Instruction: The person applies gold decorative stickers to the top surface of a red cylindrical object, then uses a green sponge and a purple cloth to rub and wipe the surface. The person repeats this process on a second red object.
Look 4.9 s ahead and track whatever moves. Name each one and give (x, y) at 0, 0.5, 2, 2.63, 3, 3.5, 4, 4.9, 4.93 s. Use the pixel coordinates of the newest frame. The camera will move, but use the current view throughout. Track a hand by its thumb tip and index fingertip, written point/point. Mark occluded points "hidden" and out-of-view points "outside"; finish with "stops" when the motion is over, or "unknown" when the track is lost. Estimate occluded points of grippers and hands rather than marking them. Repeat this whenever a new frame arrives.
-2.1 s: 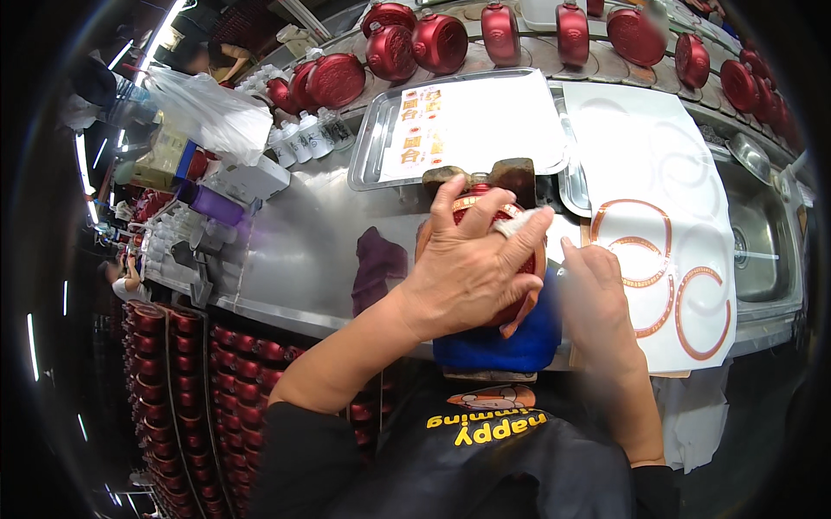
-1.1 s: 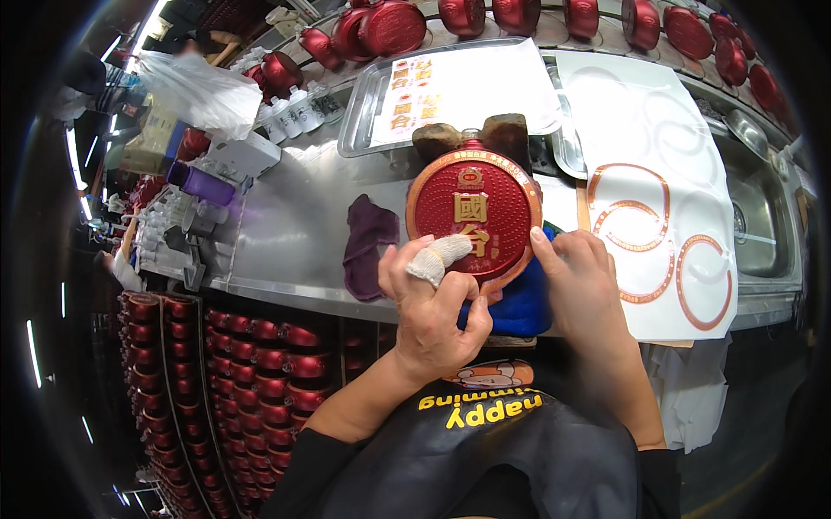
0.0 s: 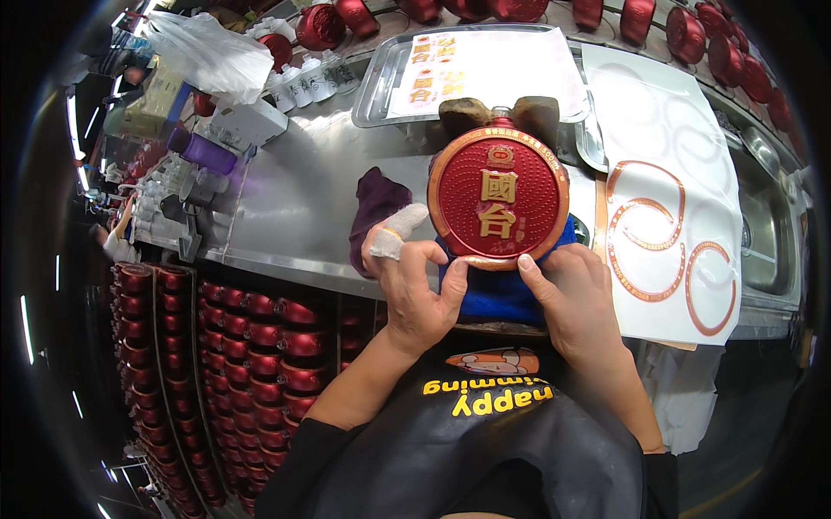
round red bottle with gold rim: (499, 197) (499, 197) (504, 195) (508, 193) (512, 193) (524, 193) (509, 196) stops
gold ring sticker: (499, 199) (503, 196) (521, 194) (521, 193) (523, 192) (533, 195) (513, 201) stops
left hand: (461, 262)/(439, 257) (465, 259)/(454, 253) (488, 247)/(434, 193) (504, 261)/(431, 194) (497, 253)/(432, 193) (525, 324)/(499, 253) (498, 229)/(483, 141) (486, 308)/(463, 237) (484, 303)/(460, 232)
right hand: (547, 295)/(518, 260) (548, 293)/(515, 263) (569, 292)/(526, 255) (572, 292)/(528, 256) (574, 292)/(527, 256) (567, 289)/(529, 257) (565, 307)/(534, 278) (567, 229)/(577, 209) (570, 223)/(580, 204)

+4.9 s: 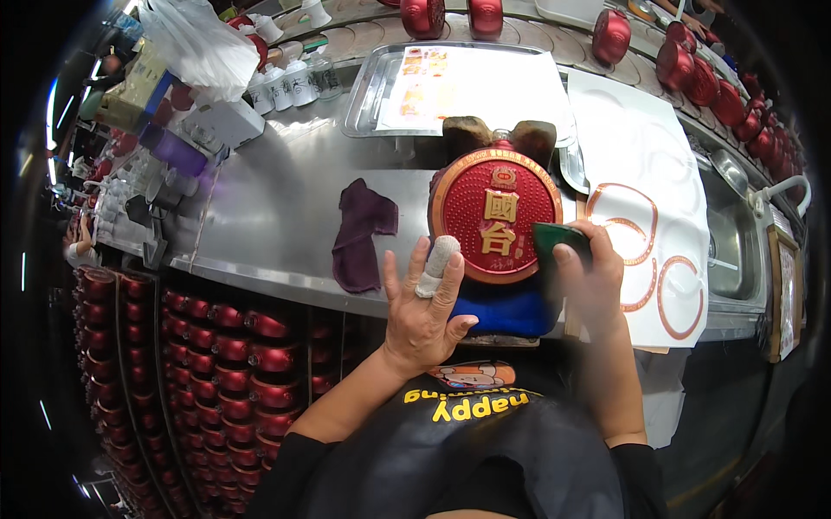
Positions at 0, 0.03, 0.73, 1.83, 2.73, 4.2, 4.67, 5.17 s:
green scraper sponge: (560, 245) (564, 241) hidden (547, 273) (572, 244) (579, 245) (577, 250) (571, 248)
left hand: (478, 322)/(456, 253) (476, 318)/(453, 248) (483, 298)/(424, 203) (492, 292)/(425, 200) (459, 258)/(416, 195) (467, 298)/(409, 227) (488, 301)/(480, 233) (375, 204)/(375, 180)
right hand: (554, 247)/(563, 228) (558, 242)/(566, 223) (520, 294)/(520, 282) (558, 259)/(577, 243) (568, 244)/(572, 232) (574, 246)/(579, 230) (571, 249)/(576, 237) (565, 248)/(574, 231)

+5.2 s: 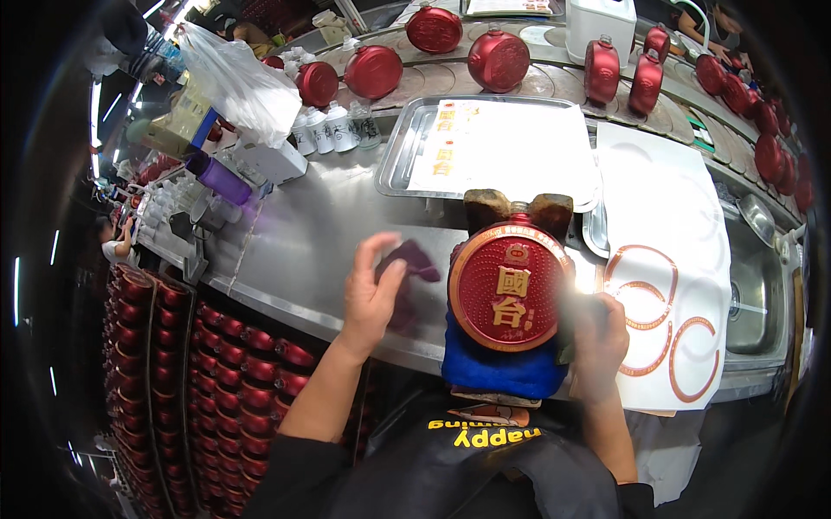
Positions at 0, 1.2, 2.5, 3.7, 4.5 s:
green scraper sponge: (583, 314) (602, 313) (612, 325) (617, 340) (616, 336)
purple cloth: (408, 276) (528, 309) (523, 264) (493, 306) (485, 280)
left hand: (402, 263)/(403, 240) (508, 366)/(537, 348) (506, 279)/(522, 270) (484, 336)/(492, 333) (477, 310)/(491, 298)
right hand: (576, 314)/(588, 297) (605, 312)/(605, 298) (610, 323)/(619, 307) stops

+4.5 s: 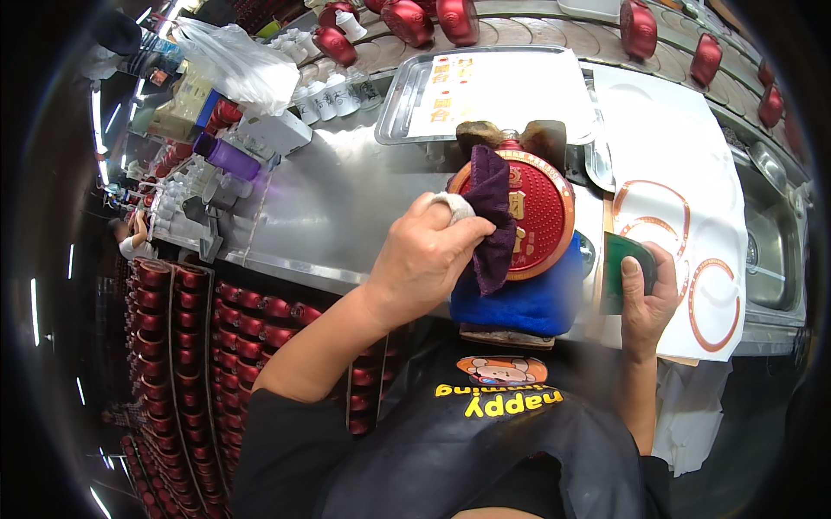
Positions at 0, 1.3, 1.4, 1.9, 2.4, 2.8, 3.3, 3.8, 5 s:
round red bottle with gold rim: (517, 214) (530, 244) (535, 248) (347, 318) outside outside outside outside outside
purple cloth: (490, 218) (386, 214) stops
gold ring sticker: (514, 215) hidden hidden (315, 366) outside outside outside outside outside
left hand: (479, 240)/(492, 227) (543, 191)/(535, 167) (542, 181)/(526, 160) (278, 304)/(279, 290) outside outside outside outside outside
right hand: (625, 258)/(634, 245) (547, 18)/(551, 6) (534, 65)/(534, 47) (435, 249)/(433, 220) (390, 290)/(388, 262) (360, 322)/(357, 298) (342, 332)/(340, 312) (326, 340)/(323, 324) (328, 338)/(324, 327)

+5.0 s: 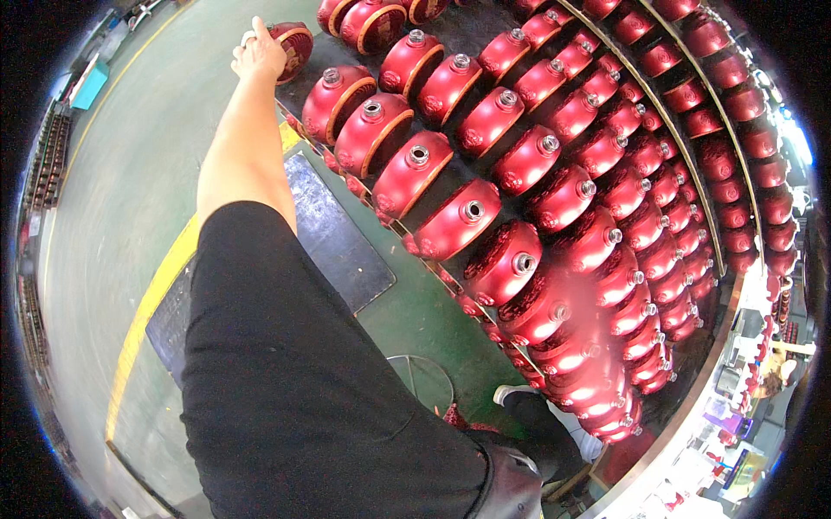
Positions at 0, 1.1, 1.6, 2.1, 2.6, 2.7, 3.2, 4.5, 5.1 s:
left hand: (273, 38)/(255, 21) outside outside outside outside outside outside outside outside
right hand: (598, 419)/(606, 413) outside outside outside outside outside outside outside outside

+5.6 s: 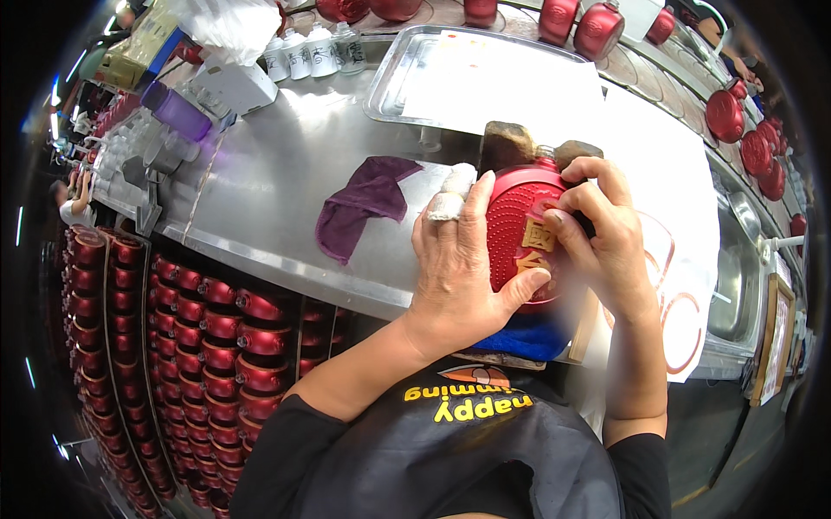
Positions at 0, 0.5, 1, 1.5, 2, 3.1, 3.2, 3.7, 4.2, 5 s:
left hand: (527, 277)/(483, 174) (528, 275)/(480, 176) (529, 274)/(481, 177) (535, 203)/(503, 163) (543, 208)/(505, 166) (547, 211)/(504, 168) (547, 209)/(504, 169) (547, 208)/(504, 167) (547, 202)/(504, 164) (526, 189)/(502, 163)
right hand: (550, 217)/(565, 210) (547, 217)/(563, 209) (552, 210)/(566, 203) (575, 215)/(581, 185) (568, 217)/(575, 186) (566, 239)/(575, 191) (565, 239)/(575, 190) (565, 240)/(577, 190) (555, 248)/(563, 194) (547, 260)/(546, 209)

